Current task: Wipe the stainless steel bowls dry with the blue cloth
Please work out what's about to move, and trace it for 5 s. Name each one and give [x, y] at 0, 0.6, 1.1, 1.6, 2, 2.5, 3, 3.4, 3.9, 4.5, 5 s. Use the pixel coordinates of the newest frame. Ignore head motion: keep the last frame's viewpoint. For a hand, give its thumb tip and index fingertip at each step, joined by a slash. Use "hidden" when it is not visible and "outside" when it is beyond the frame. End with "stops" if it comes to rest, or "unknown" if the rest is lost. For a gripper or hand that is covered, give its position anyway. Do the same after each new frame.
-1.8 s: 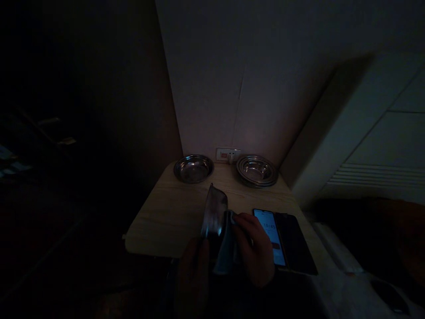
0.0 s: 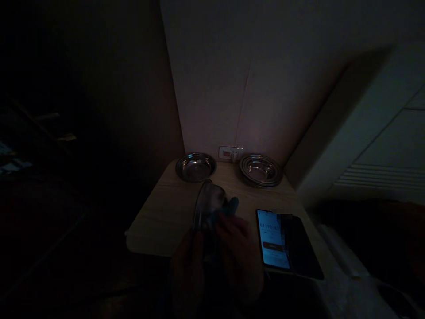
stainless steel bowl: [209, 213] [220, 215] [218, 213] [224, 212] [217, 213] [219, 211] [220, 211] [221, 210] [217, 216] [213, 215] [216, 211]
blue cloth: [219, 218] [226, 219] [225, 218] [230, 221] [223, 219] [220, 234] [218, 236] [218, 242] [217, 219] [222, 229] [219, 223]
left hand: [200, 232]/[204, 228] [213, 237]/[215, 230] [213, 237]/[216, 230] [217, 239]/[218, 234] [216, 240]/[219, 232] [216, 244]/[220, 232] [221, 246]/[225, 238] [215, 248]/[215, 237] [214, 244]/[215, 238] [206, 245]/[208, 235] [213, 242]/[212, 227]
right hand: [222, 227]/[212, 214] [230, 226]/[217, 216] [227, 224]/[215, 216] [225, 222]/[215, 215] [220, 221]/[213, 215] [217, 220]/[213, 212] [221, 216]/[215, 209] [219, 217]/[212, 210] [223, 203]/[217, 198] [227, 229]/[220, 213] [221, 235]/[212, 222]

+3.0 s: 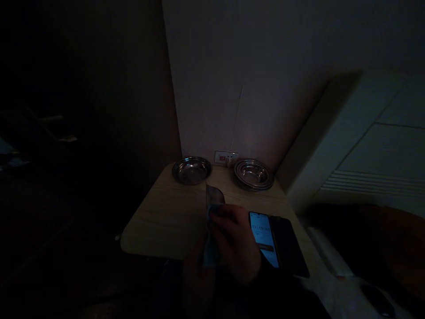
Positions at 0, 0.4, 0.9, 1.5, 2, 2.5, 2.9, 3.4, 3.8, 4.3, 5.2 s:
blue cloth: [212, 233] [211, 238] [211, 217] [215, 227] [212, 221] [216, 221] [214, 222] [213, 223] [214, 225] [216, 231] [217, 224]
left hand: [214, 244]/[218, 237] [209, 246]/[209, 237] [207, 241]/[209, 237] [200, 243]/[202, 234] [207, 239]/[206, 227] [210, 240]/[213, 227] [209, 240]/[214, 227] [209, 244]/[216, 232] [208, 248]/[215, 237] [202, 237]/[202, 222] [209, 241]/[210, 228]
right hand: [215, 214]/[209, 208] [213, 215]/[207, 209] [217, 203]/[211, 198] [220, 227]/[214, 212] [215, 232]/[206, 220] [211, 218]/[207, 211] [211, 219]/[206, 213] [209, 212]/[204, 208] [208, 215]/[204, 211] [225, 220]/[219, 213] [220, 231]/[214, 222]

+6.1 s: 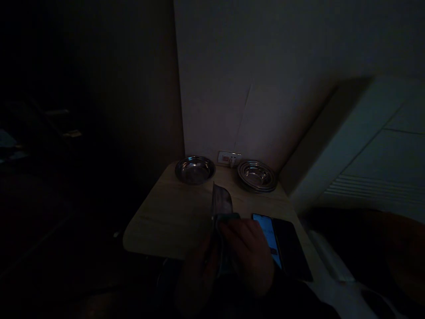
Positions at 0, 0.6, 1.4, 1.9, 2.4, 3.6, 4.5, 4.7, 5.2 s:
blue cloth: [224, 227] [227, 224] [231, 223] [226, 230] [231, 222] [229, 225] [231, 220] [230, 221] [226, 210]
left hand: [215, 243]/[217, 230] [215, 245]/[219, 231] [214, 239]/[216, 230] [211, 239]/[208, 228] [211, 240]/[211, 231] [218, 240]/[220, 231] [222, 246]/[223, 238] [222, 249]/[224, 239] [219, 251]/[219, 241]
right hand: [229, 227]/[219, 216] [226, 231]/[215, 220] [236, 224]/[227, 213] [233, 237]/[226, 222] [236, 228]/[224, 214] [234, 232]/[223, 219] [234, 238]/[231, 214] [236, 236]/[229, 221] [226, 225]/[220, 211]

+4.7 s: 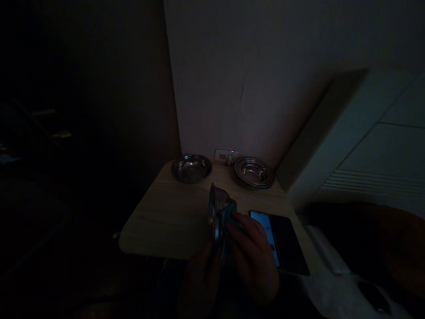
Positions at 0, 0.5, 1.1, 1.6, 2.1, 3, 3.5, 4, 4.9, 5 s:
stainless steel bowl: [218, 217] [215, 215] [213, 218] [217, 217] [211, 218] [204, 218] [202, 218] [204, 218] [215, 213] [217, 214]
blue cloth: [226, 221] [221, 209] [218, 208] [223, 213] [213, 210] [237, 223] [224, 227] [216, 222] [228, 210] [229, 222]
left hand: [219, 249]/[221, 238] [216, 251]/[217, 240] [218, 251]/[219, 244] [217, 250]/[218, 241] [212, 249]/[212, 239] [187, 235]/[187, 229] [193, 226]/[189, 220] [199, 237]/[199, 230] [213, 231]/[209, 227] [213, 233]/[210, 227]
right hand: [233, 235]/[224, 220] [222, 225]/[216, 211] [219, 218]/[215, 202] [217, 220]/[215, 201] [214, 221]/[211, 200] [248, 212]/[243, 203] [232, 234]/[230, 214] [220, 228]/[216, 208] [232, 220]/[224, 203] [231, 225]/[224, 208]

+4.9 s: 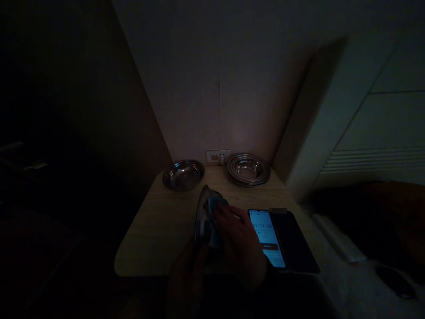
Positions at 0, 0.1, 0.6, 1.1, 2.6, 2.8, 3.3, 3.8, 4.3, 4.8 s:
blue cloth: [216, 219] [218, 231] [214, 205] [220, 217] [212, 217] [211, 224] [204, 215] [213, 224] [212, 210] [221, 225]
left hand: [204, 243]/[203, 237] [205, 245]/[204, 237] [204, 249]/[203, 241] [192, 253]/[189, 244] [209, 255]/[212, 247] [211, 255]/[214, 247] [209, 253]/[212, 246] [212, 254]/[213, 249] [210, 260]/[211, 252] [202, 272]/[198, 253]
right hand: [222, 229]/[210, 212] [221, 234]/[210, 217] [220, 221]/[209, 208] [224, 205]/[216, 197] [209, 224]/[204, 209] [211, 225]/[205, 207] [205, 225]/[201, 208] [207, 222]/[204, 205] [214, 207]/[211, 199] [226, 222]/[222, 205]

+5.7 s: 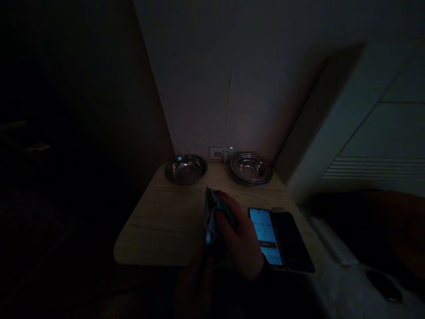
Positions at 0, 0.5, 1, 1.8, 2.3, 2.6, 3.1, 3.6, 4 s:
stainless steel bowl: [213, 225] [212, 220] [213, 222] [211, 222] [210, 222] [211, 221] [206, 222] [208, 218] [209, 217]
blue cloth: [218, 214] [217, 207] [217, 199] [222, 226] [220, 223] [222, 226] [206, 211] [210, 201] [208, 194]
right hand: [219, 213]/[218, 193] [216, 211]/[214, 194] [216, 193]/[213, 190] [217, 221]/[219, 197] [219, 224]/[219, 201] [217, 220]/[220, 198] [202, 218]/[206, 193] [203, 211]/[205, 192] [203, 206]/[204, 191]

